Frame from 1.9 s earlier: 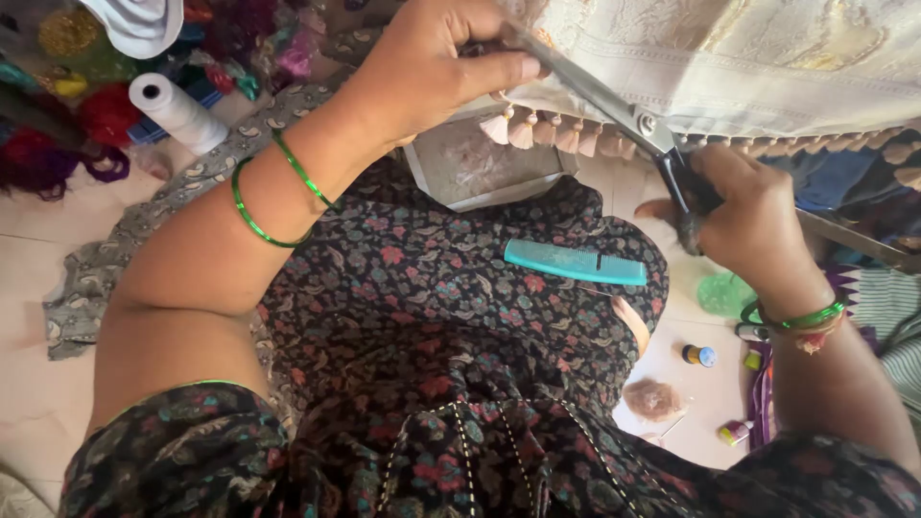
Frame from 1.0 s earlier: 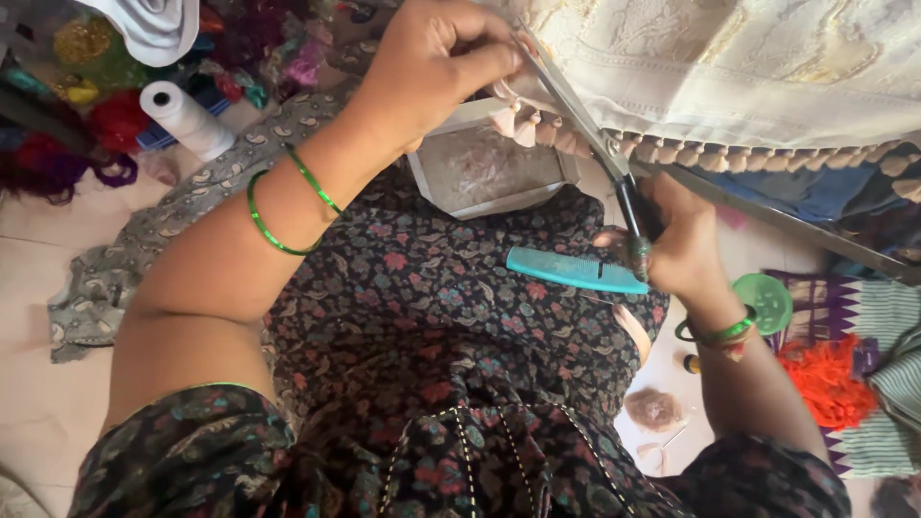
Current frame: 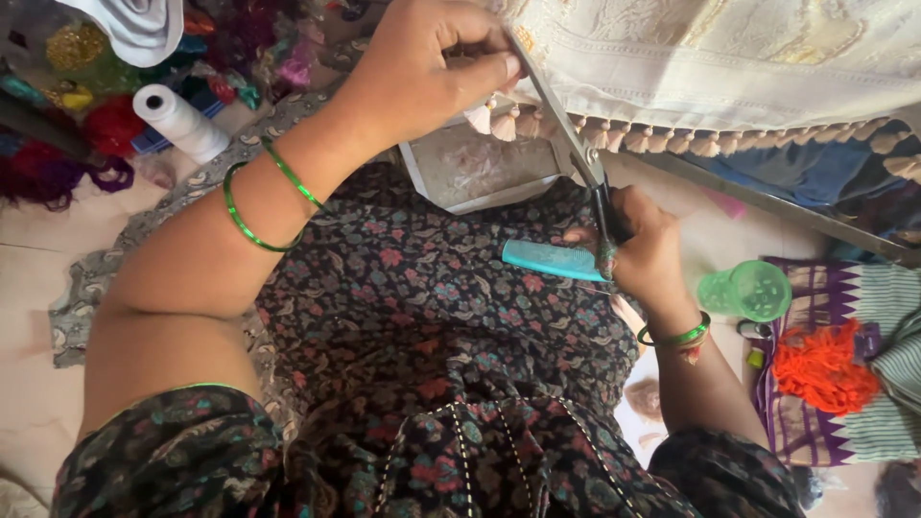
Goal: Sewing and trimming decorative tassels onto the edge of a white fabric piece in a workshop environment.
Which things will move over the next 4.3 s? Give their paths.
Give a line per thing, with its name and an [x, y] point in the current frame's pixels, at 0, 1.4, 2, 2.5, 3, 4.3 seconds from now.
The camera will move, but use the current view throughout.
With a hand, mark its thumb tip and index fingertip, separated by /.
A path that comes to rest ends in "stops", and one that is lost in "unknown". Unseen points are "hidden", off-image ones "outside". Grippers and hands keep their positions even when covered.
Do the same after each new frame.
black-handled scissors: [586, 155] [630, 157] [626, 154] [607, 143] [618, 136] [650, 144]
left hand: [509, 67]/[514, 63] [489, 66]/[502, 51] [496, 42]/[502, 38] [502, 71]/[515, 64] [506, 70]/[523, 75] [487, 29]/[509, 22]
right hand: [567, 230]/[617, 220] [602, 230]/[645, 227] [592, 226]/[650, 218] [582, 224]/[645, 208] [592, 208]/[649, 201] [611, 221]/[658, 206]

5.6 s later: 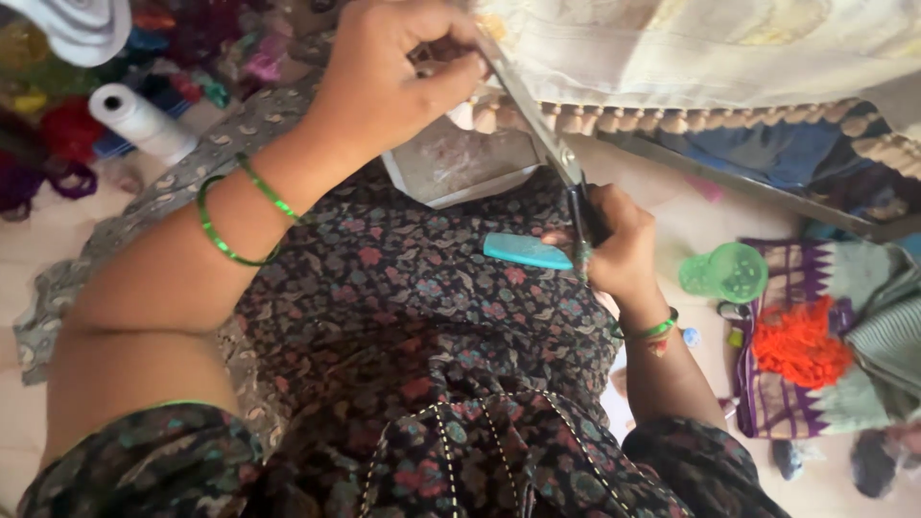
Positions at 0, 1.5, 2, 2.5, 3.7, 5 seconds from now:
black-handled scissors: [564, 158] [544, 344] stops
white fabric with tassels: [684, 55] hidden [617, 104] [593, 93] [643, 82] [586, 96]
pink thread bundle with needle: hidden [609, 297] [614, 264] [622, 209] [702, 206] [455, 186]
right hand: [541, 236]/[587, 215] [606, 282]/[602, 277] [600, 310]/[593, 302] [754, 177]/[743, 163] [837, 164]/[830, 161] [485, 191]/[470, 180]

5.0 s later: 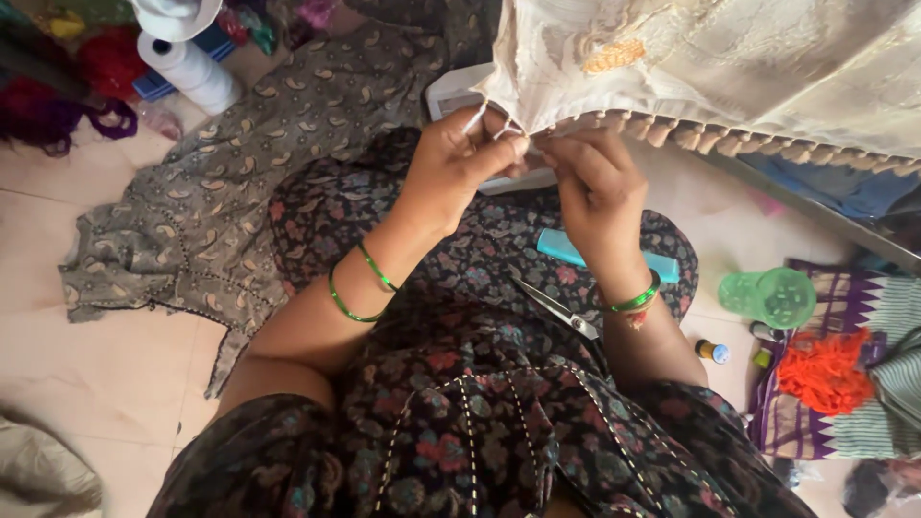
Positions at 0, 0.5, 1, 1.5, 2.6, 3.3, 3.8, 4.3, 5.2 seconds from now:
white fabric with tassels: [691, 63] [686, 67] [686, 69] [738, 47] [800, 54] [762, 49] [736, 65] [719, 65] [704, 47]
pink thread bundle with needle: [538, 148] [536, 152] [537, 152] [546, 152] [601, 150] [633, 122] [747, 103] [693, 184] [517, 131]
left hand: [517, 144]/[511, 144] [517, 163]/[521, 161] [520, 163]/[525, 163] [526, 163]/[526, 160] [571, 143]/[585, 147] [581, 142]/[577, 173] [553, 145]/[550, 173] [533, 151]/[537, 132] [512, 129]/[524, 138]
right hand: [559, 158]/[546, 144] [573, 157]/[550, 139] [565, 150]/[552, 142] [564, 153]/[561, 137] [617, 144]/[632, 139] [745, 100]/[807, 83] unknown

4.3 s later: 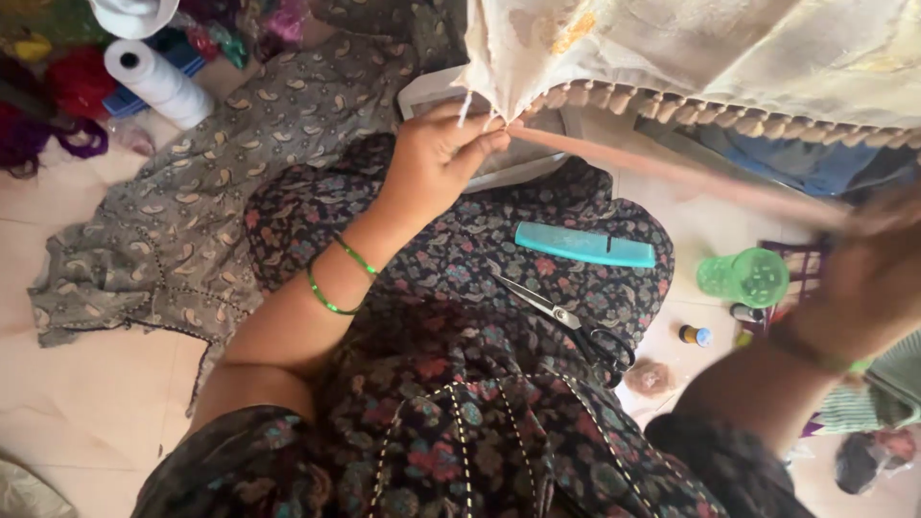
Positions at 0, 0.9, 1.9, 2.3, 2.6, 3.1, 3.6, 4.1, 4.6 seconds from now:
turquoise comb: [584, 245] [584, 245] [584, 245] [584, 245] [584, 245] [584, 245] [589, 230] [617, 109] [582, 142]
white fabric with tassels: [676, 49] [663, 33] [675, 35] [666, 33] [677, 39] [688, 55] [731, 93] [657, 48] [670, 35]
pink thread bundle with needle: [662, 170] [487, 122] [514, 153] [466, 152] [485, 133] [484, 156] [468, 127] [476, 153] [481, 127]
left hand: [502, 140]/[505, 122] [483, 120]/[495, 130] [472, 114]/[488, 100] [480, 105]/[491, 123] [490, 113]/[504, 118] [517, 97]/[529, 96] [495, 84]/[503, 95] [495, 87]/[498, 103] [495, 98]/[495, 112]
right hand: [881, 203]/[850, 201] [509, 90]/[499, 93] [519, 115]/[500, 149] [464, 181]/[455, 205] [516, 117]/[510, 103] [520, 117]/[495, 131] [583, 253]/[565, 225] [560, 140]/[544, 114] [535, 154]/[511, 141]

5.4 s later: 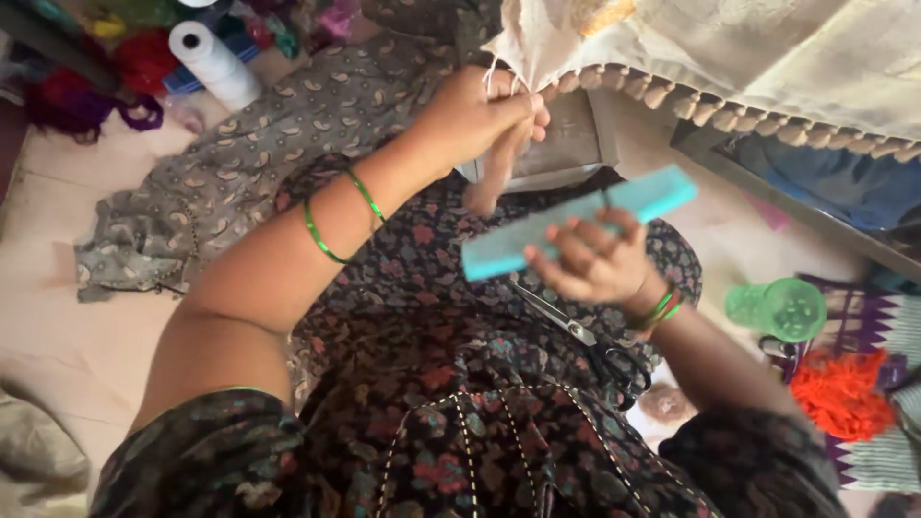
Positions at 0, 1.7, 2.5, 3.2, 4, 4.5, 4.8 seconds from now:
turquoise comb: [580, 224] [486, 256] stops
white fabric with tassels: [712, 52] [694, 36] [780, 31] [760, 30] [718, 60] [698, 58] [691, 58]
pink thread bundle with needle: [498, 165] [517, 142] [524, 145] [525, 143] [520, 149] [508, 151] [505, 147]
thin gold thread with needle: hidden hidden [547, 139] [583, 146] [502, 208] [507, 197] [519, 197]
left hand: [534, 101]/[535, 119] [526, 121]/[534, 124] [528, 101]/[542, 109] [509, 87]/[522, 91] [526, 121]/[543, 118] [516, 104]/[536, 115] [513, 102]/[532, 114]
right hand: [531, 247]/[523, 246] outside [556, 175]/[556, 164] [678, 173]/[669, 176] [522, 180]/[503, 126] [520, 171]/[532, 139] [533, 176]/[535, 142]

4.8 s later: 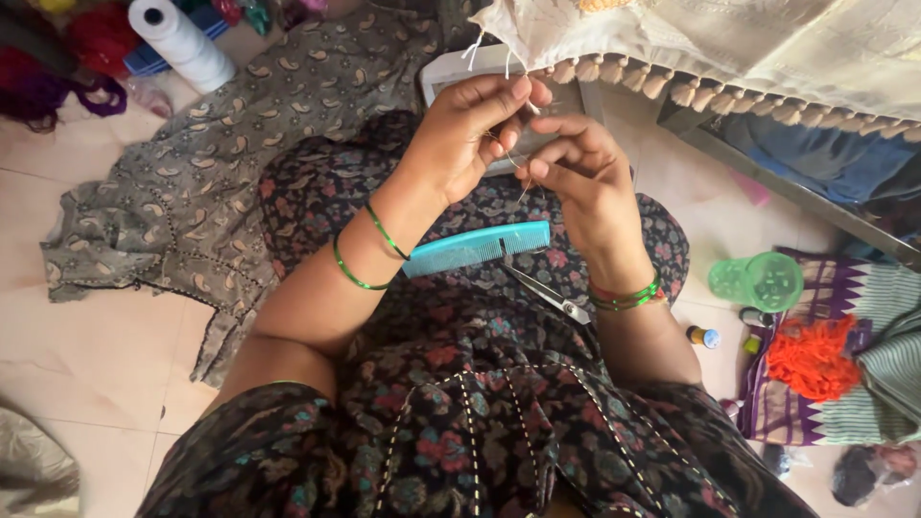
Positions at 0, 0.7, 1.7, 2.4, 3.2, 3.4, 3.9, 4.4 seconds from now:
white fabric with tassels: [705, 40] [777, 25] [828, 35] [779, 37] [782, 38] [770, 36] [769, 33] [737, 50]
pink thread bundle with needle: [509, 132] [506, 124] hidden [490, 135] [504, 98] [495, 134] [493, 136] [467, 138]
thin gold thread with needle: [524, 184] hidden hidden hidden hidden hidden hidden [517, 100]
left hand: [519, 85]/[538, 98] [519, 90]/[527, 105] [528, 77]/[533, 62] [509, 89]/[516, 85] [513, 80]/[508, 85] [510, 87]/[514, 88] [510, 85]/[511, 92] [496, 90]/[500, 91]
right hand: [538, 163]/[541, 127] [556, 150]/[558, 136] [525, 47]/[535, 33] [559, 130]/[550, 118] [537, 70]/[553, 51] [551, 97]/[556, 82] [539, 102]/[542, 74] [569, 149]/[572, 136]

